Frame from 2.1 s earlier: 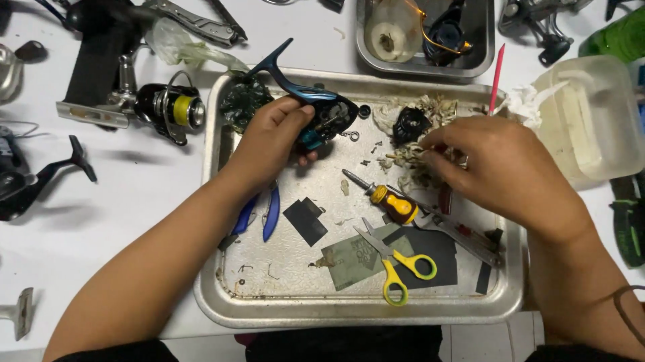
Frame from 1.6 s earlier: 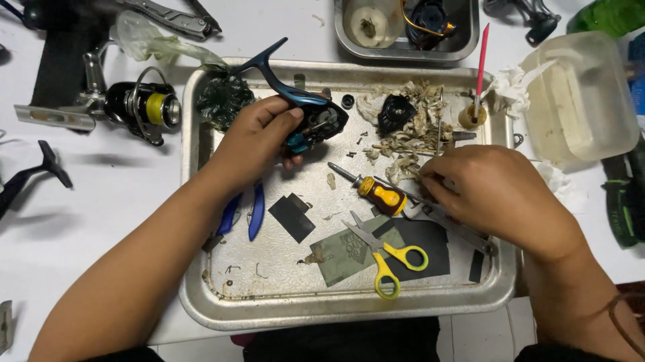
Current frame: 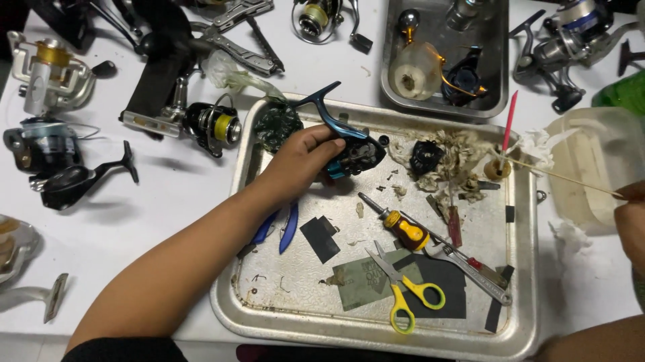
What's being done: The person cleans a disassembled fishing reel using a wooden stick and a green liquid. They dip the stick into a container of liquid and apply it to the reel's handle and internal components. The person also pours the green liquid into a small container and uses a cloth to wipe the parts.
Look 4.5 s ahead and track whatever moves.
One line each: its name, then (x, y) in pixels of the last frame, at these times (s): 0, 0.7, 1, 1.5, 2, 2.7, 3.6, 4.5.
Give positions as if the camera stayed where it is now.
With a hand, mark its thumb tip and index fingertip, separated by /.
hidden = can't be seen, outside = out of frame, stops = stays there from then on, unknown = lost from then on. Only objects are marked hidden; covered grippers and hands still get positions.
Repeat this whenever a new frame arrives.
blue and black fishing reel body: (353, 151) (349, 144) (346, 140) (325, 148) (336, 157) (365, 159) (367, 159) (369, 144)
thin wooden stick: (559, 177) (580, 149) (599, 123) (496, 180) (488, 188) (477, 163) (468, 155) (537, 139)
left hand: (343, 143)/(355, 146) (339, 139)/(351, 133) (338, 135)/(348, 122) (320, 128)/(352, 116) (335, 144)/(365, 125) (351, 152)/(367, 129) (355, 154)/(369, 135) (354, 152)/(359, 105)
right hand: (628, 216)/(615, 194) outside (545, 135)/(562, 127) (469, 183)/(470, 177) (450, 189)/(449, 183) (451, 169)/(452, 159) (447, 162)/(447, 154) (548, 137)/(554, 114)

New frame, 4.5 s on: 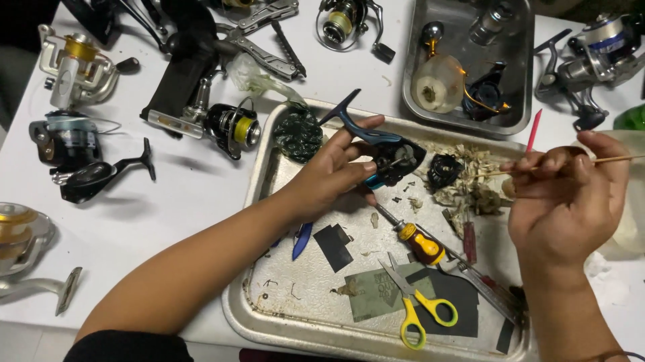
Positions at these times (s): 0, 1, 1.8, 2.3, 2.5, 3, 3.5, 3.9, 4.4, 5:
blue and black fishing reel body: (392, 158) (377, 134) (346, 104) (403, 172) (412, 197) (428, 200) (442, 189) (441, 189) (441, 191) (462, 172)
thin wooden stick: (564, 164) (422, 120) (411, 160) (596, 135) (499, 131) (461, 156) (481, 149) (479, 148) (479, 149) (521, 130)
left hand: (377, 166)/(383, 119) (363, 171)/(357, 114) (336, 134)/(319, 87) (387, 191)/(378, 158) (390, 210)/(408, 159) (396, 199)/(407, 162) (392, 180)/(395, 178) (394, 179)/(396, 176) (394, 180)/(396, 177) (373, 153)/(384, 139)
right hand: (577, 163)/(584, 139) (425, 163)/(425, 155) (417, 187)/(407, 178) (550, 150)/(512, 137) (475, 183)/(462, 166) (451, 205)/(434, 196) (463, 200)/(451, 187) (461, 200)/(449, 189) (461, 201)/(449, 189) (486, 183)/(479, 170)

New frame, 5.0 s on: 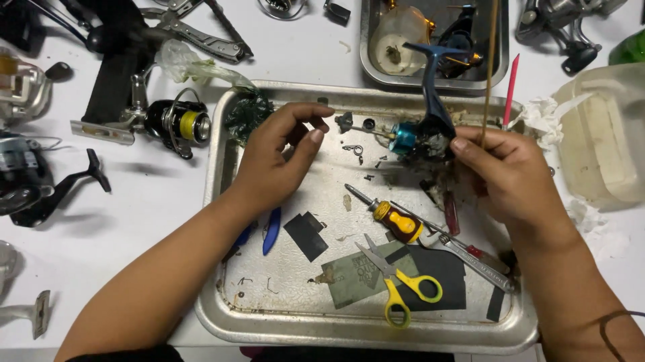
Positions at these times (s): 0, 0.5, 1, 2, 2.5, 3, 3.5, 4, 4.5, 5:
blue and black fishing reel body: (430, 137) (383, 182) (311, 214) (306, 200) (268, 135) stops
thin wooden stick: (489, 80) (418, 125) (518, 110) (410, 118) stops
small metal bearing: hidden hidden hidden hidden hidden (363, 169) (376, 151) (390, 131) (382, 135) (398, 123)
left hand: (319, 132)/(331, 114) (361, 206)/(361, 159) (295, 225)/(298, 196) (298, 214)/(301, 179) (290, 190)/(299, 167) (344, 116)/(353, 108) (338, 112)/(347, 107) (369, 139)/(384, 127) (365, 138)/(381, 127) (372, 148)/(389, 124)
right hand: (457, 146)/(449, 132) (405, 168)/(393, 167) (509, 136)/(489, 115) (359, 169)/(368, 164) (361, 167)/(368, 161) (370, 165)/(376, 152) (365, 170)/(371, 164) (392, 130)/(396, 130) (381, 135)/(386, 135) (391, 127)/(397, 118)

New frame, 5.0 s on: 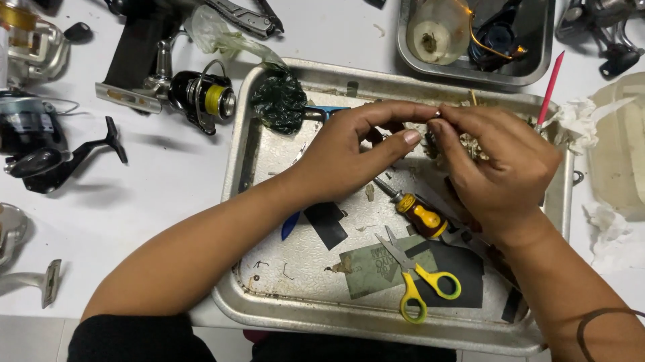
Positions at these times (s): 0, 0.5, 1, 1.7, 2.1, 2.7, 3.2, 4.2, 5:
small metal bearing: (437, 114) (440, 111) (443, 114) (442, 115) (420, 141) (408, 134) (410, 134) (424, 142) (431, 130)
left hand: (416, 137)/(436, 113) (420, 142)/(439, 109) (428, 161)/(447, 115) (423, 162)/(444, 124) (420, 152)/(421, 136) (404, 140)/(403, 128) (404, 140)/(406, 128) (419, 150)/(427, 140) (419, 152)/(433, 130)
right hand: (434, 117)/(443, 107) (437, 115)/(450, 108) (441, 125)/(453, 117) (446, 130)/(454, 117) (432, 144)/(437, 105) (420, 154)/(416, 135) (421, 154)/(418, 131) (426, 145)/(432, 130) (437, 133)/(443, 126)

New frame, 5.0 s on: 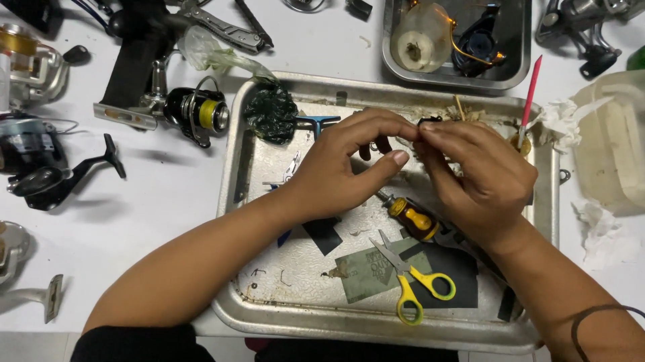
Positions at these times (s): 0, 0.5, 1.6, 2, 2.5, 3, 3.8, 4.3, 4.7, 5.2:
small metal bearing: (418, 135) (407, 140) (353, 100) (351, 96) (350, 94) hidden hidden hidden hidden hidden
small translucent plastic cup: (421, 38) (421, 38) (421, 38) (421, 38) (415, 37) (430, 61) (399, 129) stops
crumpled white tissue: (561, 121) (561, 121) (561, 121) (561, 121) (561, 121) (561, 121) (561, 121) (561, 121) (561, 121) (573, 113)
left hand: (405, 157)/(417, 135) (403, 152)/(402, 131) (354, 107)/(351, 80) (350, 104)/(347, 79) (351, 102)/(346, 78) (346, 95)/(345, 77) (348, 99)/(362, 97) (341, 90)/(354, 86) (346, 97)/(363, 80) (328, 73)/(341, 51)
right hand: (422, 138)/(427, 131) (408, 146)/(421, 123) (486, 27)/outside (440, 15)/outside (446, 5)/outside (474, 27)/(458, 16) (503, 81)/(501, 68) outside (601, 130)/(625, 93) (572, 119)/(574, 124)

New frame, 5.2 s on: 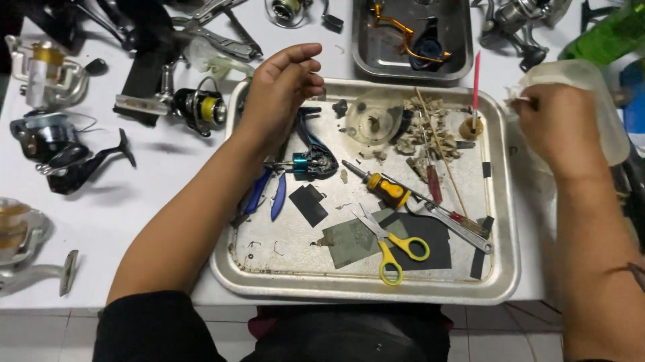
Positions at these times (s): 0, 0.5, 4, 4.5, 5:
small translucent plastic cup: (374, 118) (374, 118) (377, 144) (368, 161) (367, 153)
crumpled white tissue: (516, 99) (510, 91) (369, 202) stops
left hand: (310, 66)/(319, 50) (306, 74)/(320, 60) (343, 173)/(347, 172) (357, 195)/(359, 184) (355, 160)/(351, 159)
right hand: (515, 103)/(519, 107) (523, 85)/(517, 91) unknown

